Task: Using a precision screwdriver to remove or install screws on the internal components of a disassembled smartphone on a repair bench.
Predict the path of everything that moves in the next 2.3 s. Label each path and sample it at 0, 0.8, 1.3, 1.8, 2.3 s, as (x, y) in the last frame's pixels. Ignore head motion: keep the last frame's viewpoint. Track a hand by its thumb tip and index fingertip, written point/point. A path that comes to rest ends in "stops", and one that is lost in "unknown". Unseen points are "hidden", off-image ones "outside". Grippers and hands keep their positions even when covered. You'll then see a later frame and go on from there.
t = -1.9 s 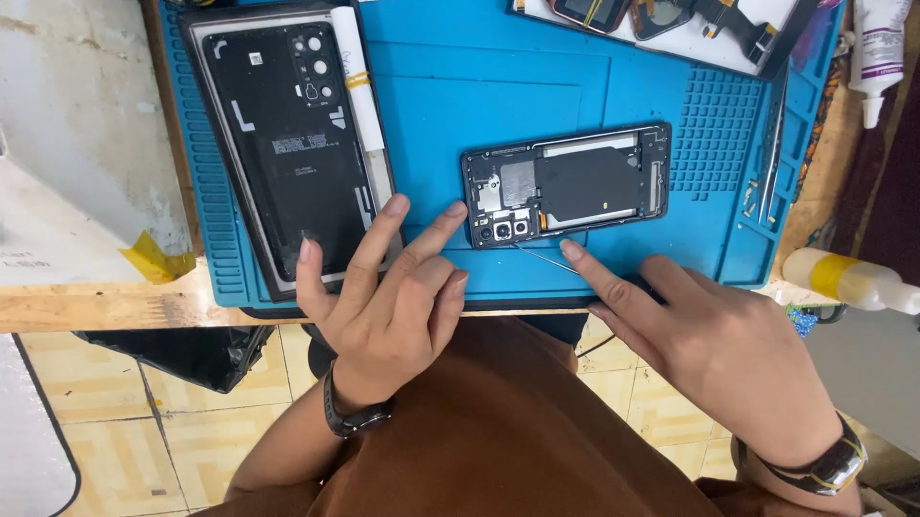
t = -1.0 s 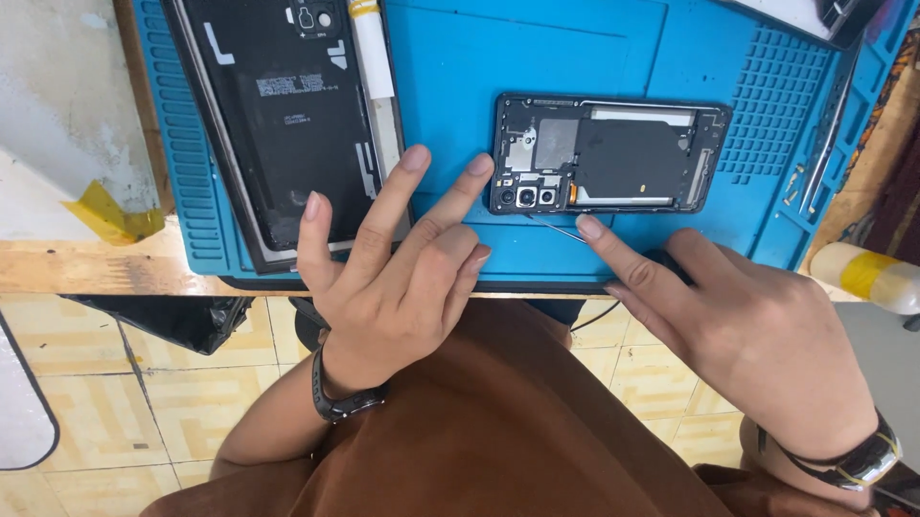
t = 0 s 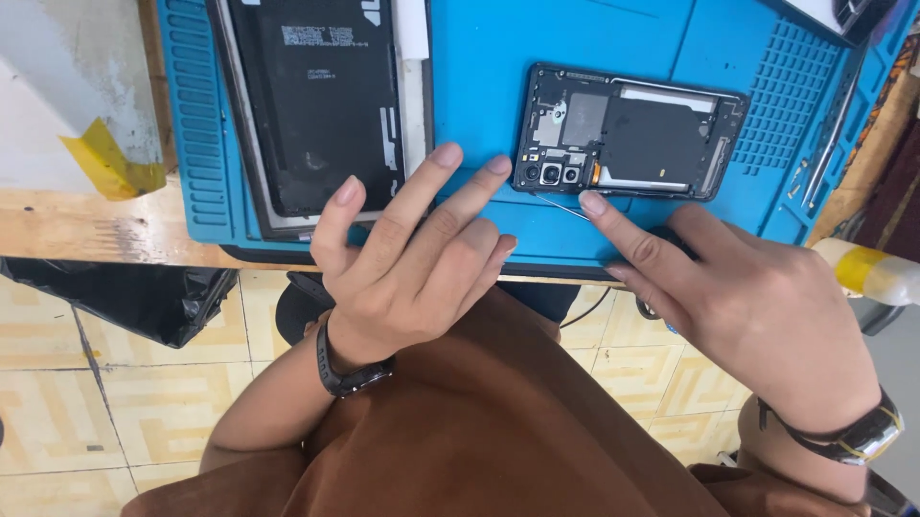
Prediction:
thin metal tool with black handle: (594, 224) (606, 225) (610, 226) (596, 412) outside
left hand: (513, 238)/(477, 238) (494, 268)/(462, 260) (496, 235)/(501, 254) (530, 396)/(549, 388) (409, 448)/(425, 452)
right hand: (625, 271)/(593, 204) (633, 277)/(605, 208) (636, 280)/(611, 212) (595, 451)/(578, 389) outside/(520, 477)

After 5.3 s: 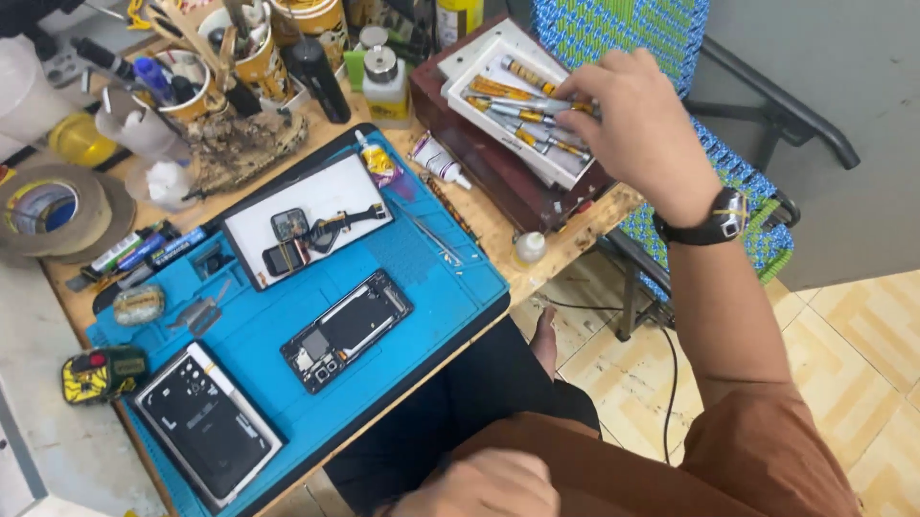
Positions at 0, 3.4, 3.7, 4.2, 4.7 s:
opened smartphone with exposed internals: (346, 330) (327, 345) (336, 343) stops
yellow precision screwdriver: hidden hidden outside (289, 250) (289, 272)
left hand: (506, 439)/(466, 477) (265, 396)/(223, 312) (260, 380)/(224, 313) (186, 338)/(210, 368) (242, 349)/(232, 367)
right hand: (560, 119)/(565, 100) outside outside (294, 273)/(279, 194) (299, 295)/(285, 232)

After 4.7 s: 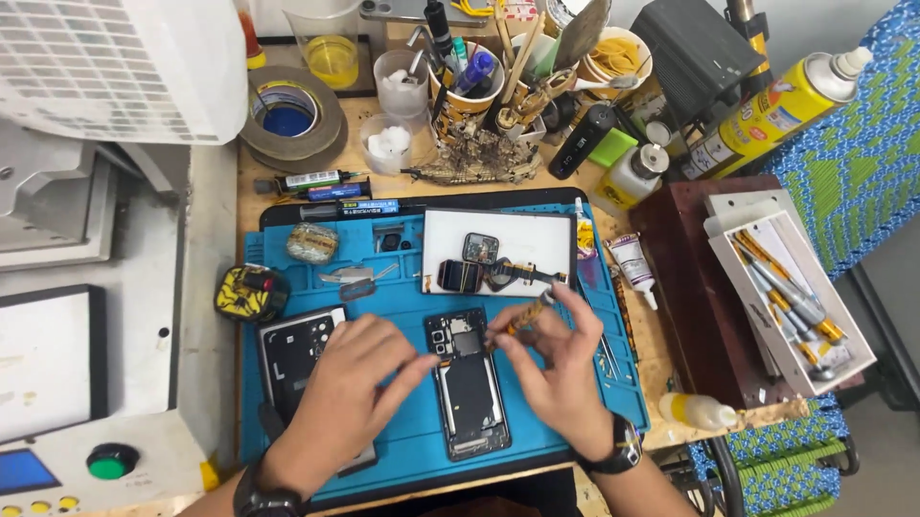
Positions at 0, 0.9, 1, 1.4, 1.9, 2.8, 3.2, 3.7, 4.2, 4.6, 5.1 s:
yellow precision screwdriver: (520, 320) (510, 322) (492, 325) (467, 328) (447, 340) (457, 351) (452, 352) (452, 356) (443, 353) (444, 352) (480, 339)
left hand: (435, 364)/(408, 371) (408, 333)/(386, 352) (407, 336)/(387, 351) (408, 339)/(401, 335) (402, 329)/(405, 312) (392, 385)/(432, 301) (403, 387)/(437, 290) (381, 377)/(423, 295) (404, 346)/(410, 301) (420, 364)/(425, 331) (449, 376)/(438, 368)
right hand: (506, 341)/(551, 290) (495, 331)/(533, 302) (476, 337)/(510, 309) (457, 344)/(479, 312) (448, 360)/(444, 325) (480, 373)/(481, 358) (474, 373)/(473, 360) (459, 367)/(469, 353) (453, 377)/(451, 352) (450, 370)/(453, 335) (471, 356)/(505, 314)

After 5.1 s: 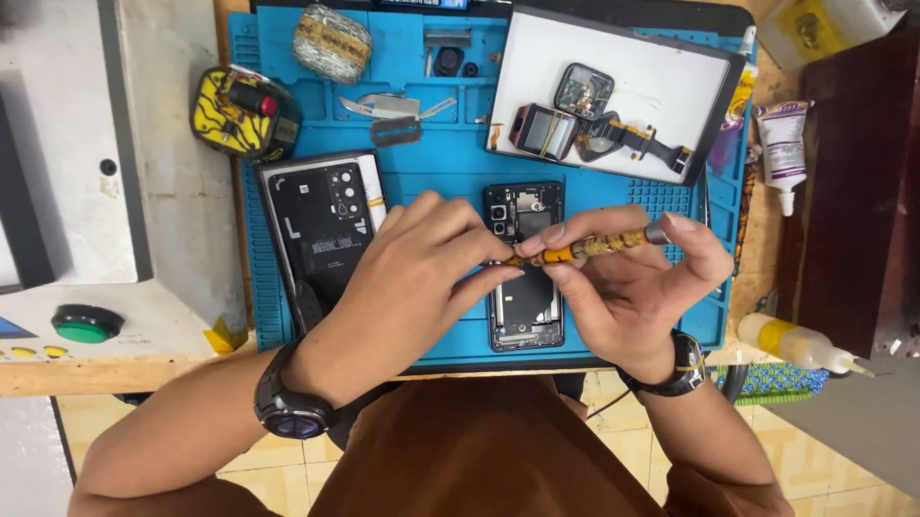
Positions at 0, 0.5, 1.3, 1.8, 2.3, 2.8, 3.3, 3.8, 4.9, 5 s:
yellow precision screwdriver: (589, 247) (566, 226) (537, 248) (539, 248) (594, 235) (661, 203) (640, 224) (592, 246) (617, 249) (611, 249)
left hand: (517, 275)/(504, 261) (483, 261)/(477, 243) (483, 261)/(481, 239) (484, 262)/(479, 238) (498, 272)/(499, 235) (515, 234)/(502, 250) (515, 225)/(503, 253) (493, 224)/(501, 254) (468, 253)/(466, 268) (401, 280)/(398, 287)
right hand: (558, 260)/(660, 225) (546, 245)/(605, 207) (539, 257)/(560, 254) (542, 270)/(568, 249) (567, 246)/(662, 219) (625, 214)/(731, 174) (608, 237)/(685, 201) (580, 250)/(609, 246) (601, 260)/(636, 241) (596, 255)/(641, 236)

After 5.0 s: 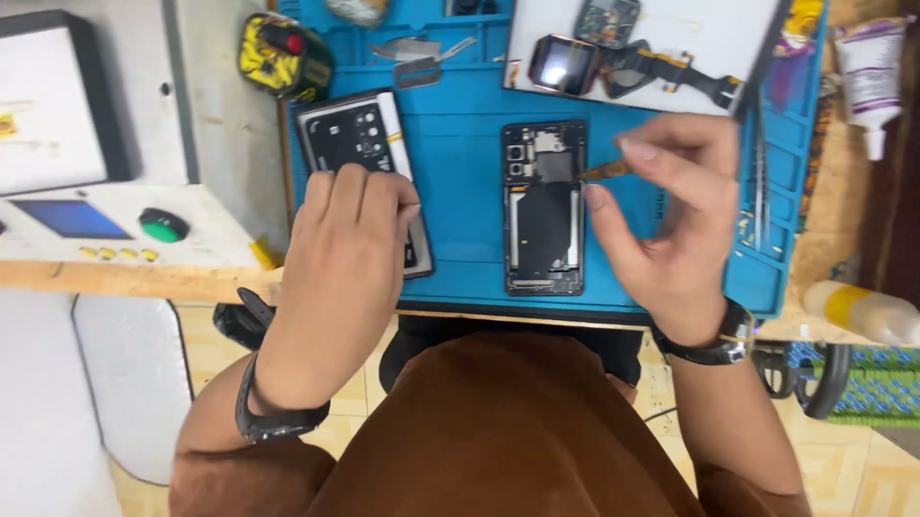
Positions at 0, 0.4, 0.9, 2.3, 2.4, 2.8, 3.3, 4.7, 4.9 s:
yellow precision screwdriver: (609, 169) (617, 171) (613, 172) (745, 133) (742, 132) (738, 128) (637, 142) (484, 169) (493, 154)
left hand: (404, 202)/(403, 210) (366, 193)/(374, 189) (590, 145)/(619, 70) (579, 169)/(561, 170) (575, 161)/(560, 172) (561, 139)/(563, 177) (443, 173)/(429, 197) (430, 110)/(470, 44) (489, 200)/(527, 60)
right hand: (599, 181)/(635, 149) (624, 187)/(658, 161) (634, 191)/(641, 154) (697, 137)/(880, 95) (695, 137)/(865, 95) (692, 130)/(861, 79) (604, 163)/(705, 92) (512, 207)/(498, 154) (550, 184)/(524, 126)

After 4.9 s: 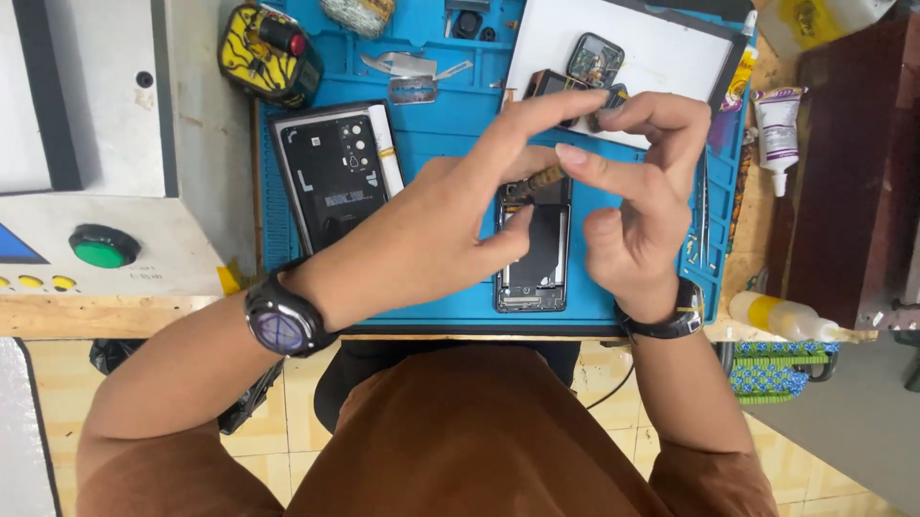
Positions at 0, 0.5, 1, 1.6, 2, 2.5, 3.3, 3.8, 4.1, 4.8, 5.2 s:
yellow precision screwdriver: (539, 181) (540, 185) (543, 187) (533, 181) (536, 187) (545, 168) (612, 125) (595, 146) (597, 152) (603, 152) (614, 160)
left hand: (526, 224)/(594, 98) (463, 112)/(512, 89) (512, 146)/(555, 74) (499, 110)/(494, 86) (474, 166)/(472, 147) (483, 195)/(482, 190) (503, 195)/(493, 204) (475, 185)/(491, 203) (487, 183)/(496, 200) (347, 208)/(362, 229) (583, 138)/(583, 69)
right hand: (606, 214)/(564, 156) (596, 228)/(563, 167) (584, 208)/(570, 165) (521, 193)/(548, 160) (534, 212)/(543, 173) (547, 184)/(567, 128) (598, 136)/(660, 76) (577, 157)/(617, 116) (587, 167)/(623, 133) (628, 152)/(641, 118) (643, 167)/(627, 127)

